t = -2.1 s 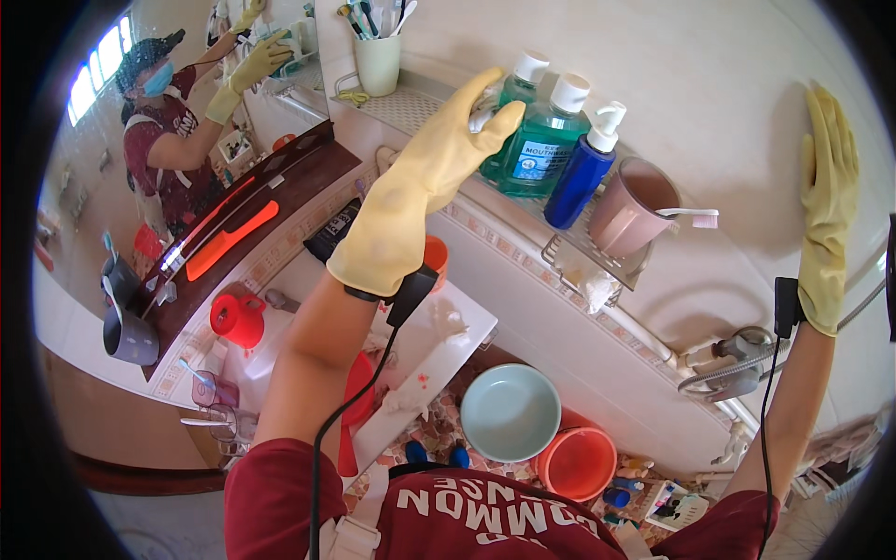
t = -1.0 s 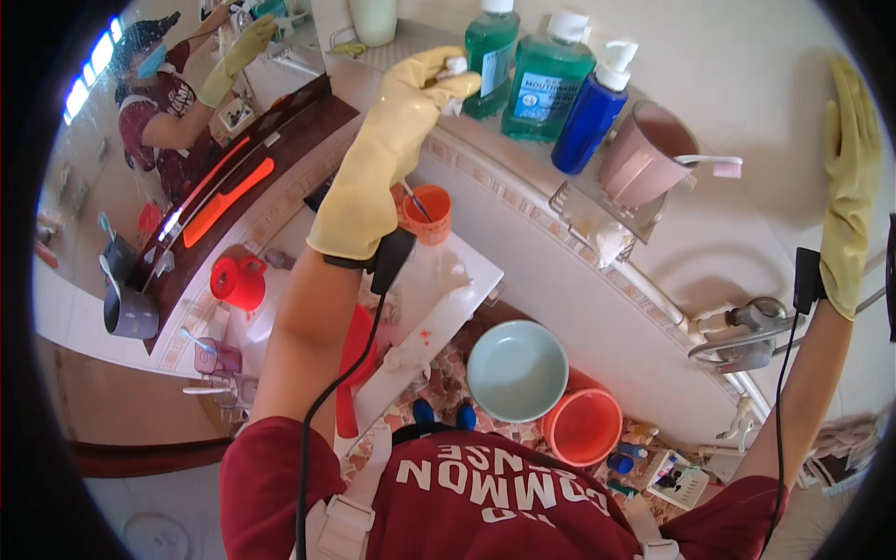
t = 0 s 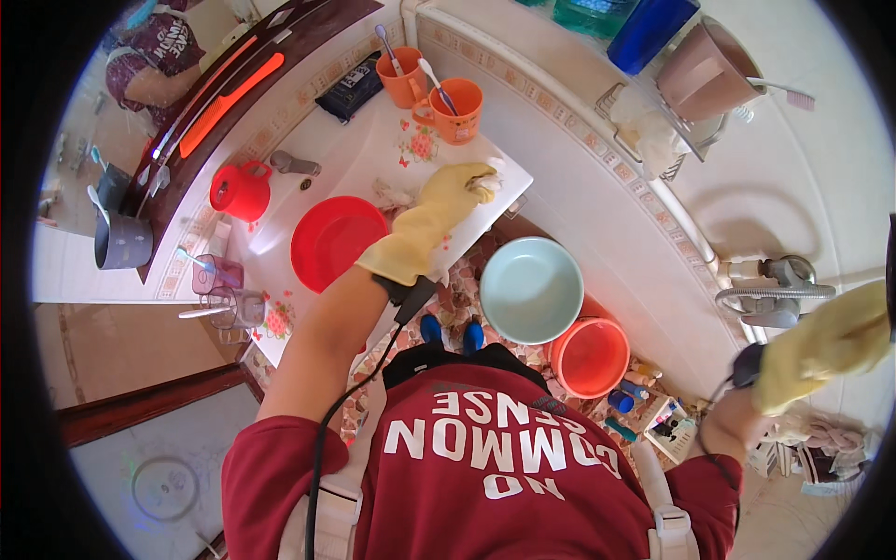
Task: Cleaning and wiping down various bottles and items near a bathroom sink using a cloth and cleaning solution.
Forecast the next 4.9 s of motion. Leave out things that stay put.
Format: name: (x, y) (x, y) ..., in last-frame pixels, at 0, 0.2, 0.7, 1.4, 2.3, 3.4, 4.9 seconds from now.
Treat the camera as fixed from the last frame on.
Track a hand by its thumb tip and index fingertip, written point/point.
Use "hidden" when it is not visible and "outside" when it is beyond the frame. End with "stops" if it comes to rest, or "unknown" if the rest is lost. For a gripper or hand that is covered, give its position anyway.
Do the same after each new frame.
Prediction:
small green mouthwash bottle: (532, 3) (532, 3) (532, 3) outside (464, 174) (455, 197) (443, 237)
white wiping cloth: (487, 182) (509, 177) (523, 144) (554, 178) (498, 151) (487, 202) (463, 258)
left hand: (483, 194)/(490, 171) (504, 185)/(517, 164) (548, 143)/(549, 113) outside (472, 167)/(477, 145) (473, 213)/(465, 191) (485, 269)/(488, 228)
right hand: (859, 277)/(868, 240) (616, 200)/(632, 154) (553, 149)/(531, 125) (579, 177)/(554, 159) (498, 147)/(490, 135) (467, 188)/(470, 168) (440, 217)/(443, 184)

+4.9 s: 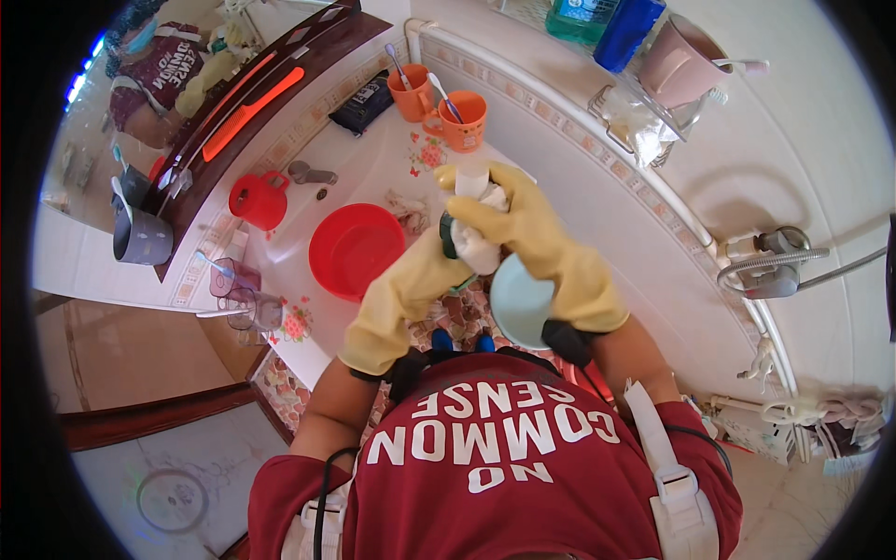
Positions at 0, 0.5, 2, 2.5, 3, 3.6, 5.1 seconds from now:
small green mouthwash bottle: (456, 231) (458, 208) (475, 246) (462, 229) (444, 203) (450, 225) (401, 165)
white wiping cloth: (479, 235) (496, 217) (482, 212) (521, 166) (468, 204) (479, 186) (468, 209)
left hand: (496, 256)/(497, 221) (475, 230)/(464, 201) (497, 258)/(491, 230) (489, 251)/(494, 210) (483, 231)/(477, 186) (485, 248)/(479, 214) (418, 152)/(434, 128)
right hand: (455, 205)/(456, 180) (496, 186)/(492, 177) (461, 215)/(460, 198) (539, 128)/(512, 131) (447, 217)/(470, 160) (477, 181)/(446, 185) (450, 216)/(451, 180)

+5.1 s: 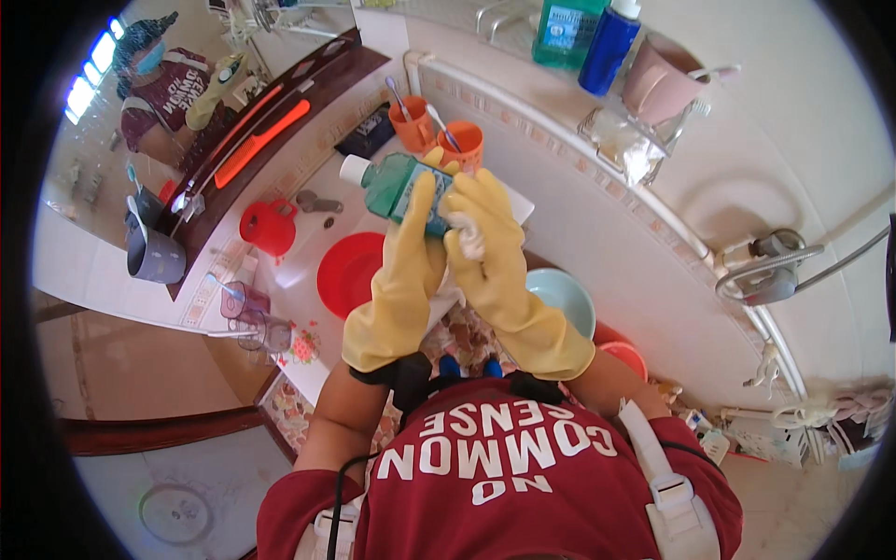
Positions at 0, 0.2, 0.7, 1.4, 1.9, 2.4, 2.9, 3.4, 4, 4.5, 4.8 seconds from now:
small green mouthwash bottle: (403, 193) (433, 197) (434, 45) outside outside (448, 18) (479, 153) (491, 157) (477, 187) (483, 198) (474, 197)
white wiping cloth: (466, 234) (510, 202) (522, 238) (568, 245) (560, 241) (566, 202) (532, 164) (550, 188) (525, 187) (550, 207) (531, 218)
left hand: (418, 181)/(434, 157) (452, 191)/(451, 154) (459, 51)/(444, 35) outside outside (432, 23)/(428, 18) (480, 167)/(473, 147) (498, 169)/(485, 133) (490, 172)/(499, 152) (499, 206)/(510, 161) (503, 222)/(512, 173)
right hand: (449, 241)/(449, 207) (512, 186)/(496, 174) (532, 221)/(506, 209) (575, 236)/(558, 224) (565, 229)/(548, 221) (553, 205)/(550, 187) (523, 145)/(521, 148) (533, 196)/(526, 173) (521, 177)/(517, 173) (554, 180)/(539, 179) (522, 200)/(516, 193)

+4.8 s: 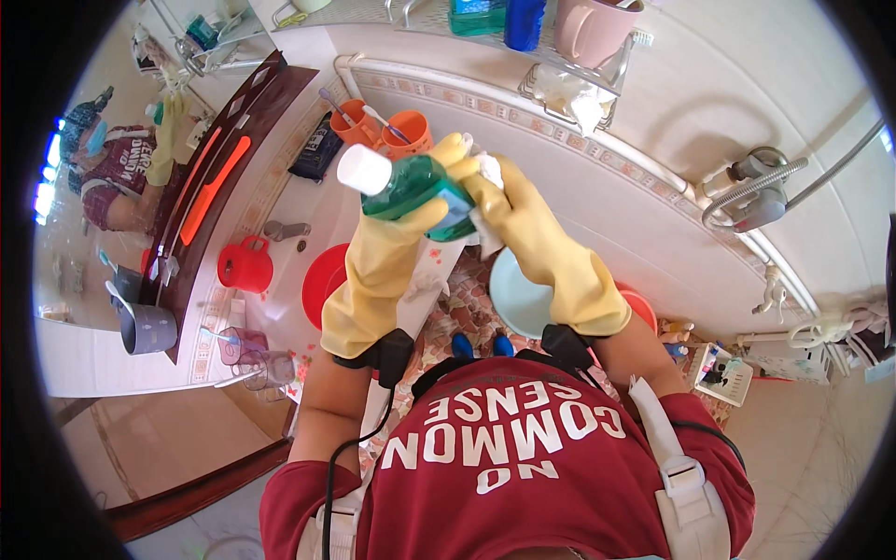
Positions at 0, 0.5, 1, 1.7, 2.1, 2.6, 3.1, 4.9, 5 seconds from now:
small green mouthwash bottle: (414, 193) (420, 213) (410, 146) outside stops
large green mouthwash bottle: (477, 15) (477, 15) (477, 15) (477, 15) (477, 15) outside (431, 159) (474, 245) (481, 250)
white wiping cloth: (486, 196) (491, 200) (470, 220) (521, 207) (533, 211) (534, 217) (487, 153) (509, 236) (518, 239)
left hand: (456, 208)/(453, 156) (445, 244)/(468, 176) (416, 133)/(414, 103) outside outside outside (442, 153)/(426, 123) (496, 260)/(497, 219) (502, 266)/(504, 220)
right hand: (471, 180)/(466, 174) (473, 189)/(460, 178) (485, 164)/(454, 159) (521, 202)/(502, 204) (532, 203)/(515, 206) (531, 211)/(513, 210) (468, 172)/(474, 128) (484, 172)/(455, 178) (482, 174)/(453, 184)

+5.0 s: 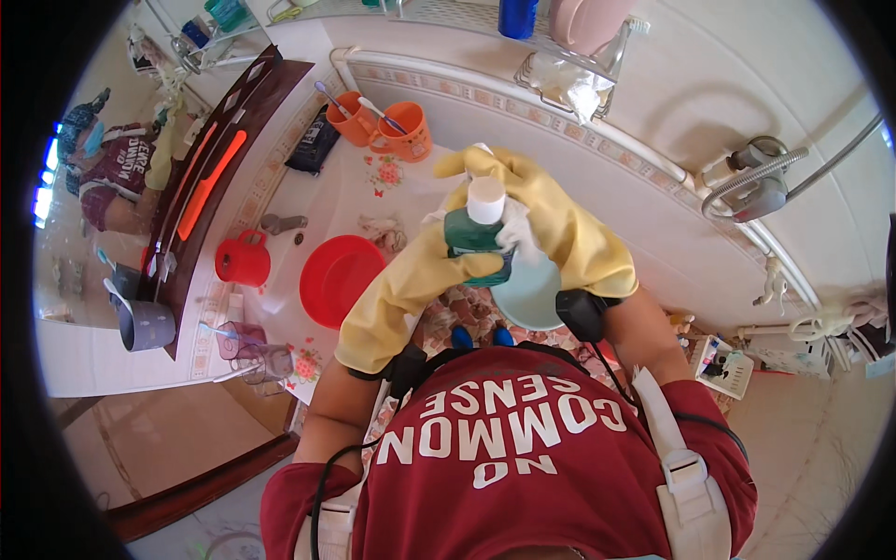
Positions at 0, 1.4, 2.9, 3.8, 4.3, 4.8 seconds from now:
large green mouthwash bottle: (479, 238) (455, 232) (465, 183) (474, 208) (470, 212) (483, 226)
white wiping cloth: (515, 227) (472, 197) (497, 195) (524, 173) (502, 184) (496, 192)
left hand: (500, 254)/(501, 208) (477, 243)/(464, 213) (488, 217)/(453, 192) (511, 252)/(479, 196) (505, 235)/(480, 205) (515, 268)/(492, 192)
right hand: (479, 160)/(450, 172) (474, 162)/(460, 142) (510, 166)/(490, 146) (542, 150)/(505, 121) (503, 214)/(481, 155) (516, 184)/(459, 158)

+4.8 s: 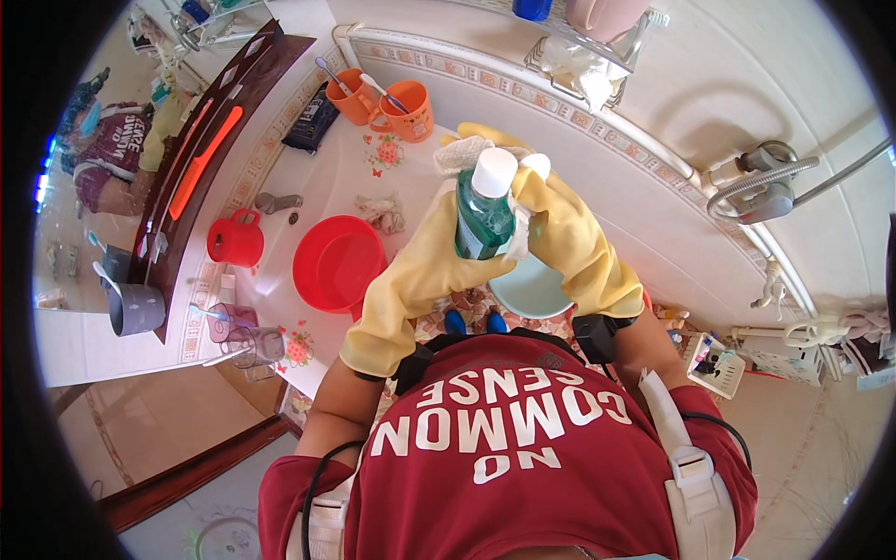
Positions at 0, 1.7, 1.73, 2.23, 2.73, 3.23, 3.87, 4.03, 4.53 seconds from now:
large green mouthwash bottle: (486, 210) (470, 213) (468, 211) (467, 179) (459, 202) (423, 163) (437, 178) (451, 190) (401, 173)
white wiping cloth: (504, 175) (518, 190) (515, 190) (480, 202) (516, 180) (475, 194) (507, 207) (501, 215) (482, 201)
left hand: (518, 256)/(498, 176) (494, 239)/(498, 209) (493, 239)/(498, 210) (467, 211)/(452, 176) (480, 218)/(483, 191) (438, 165)/(459, 155) (455, 192)/(460, 162) (468, 208)/(477, 175) (453, 170)/(410, 142)
right hand: (526, 168)/(466, 138) (509, 196)/(482, 168) (508, 195)/(484, 166) (474, 197)/(476, 155) (517, 161)/(494, 154) (465, 204)/(470, 158) (493, 191)/(475, 173) (498, 179)/(471, 173) (464, 195)/(473, 152)

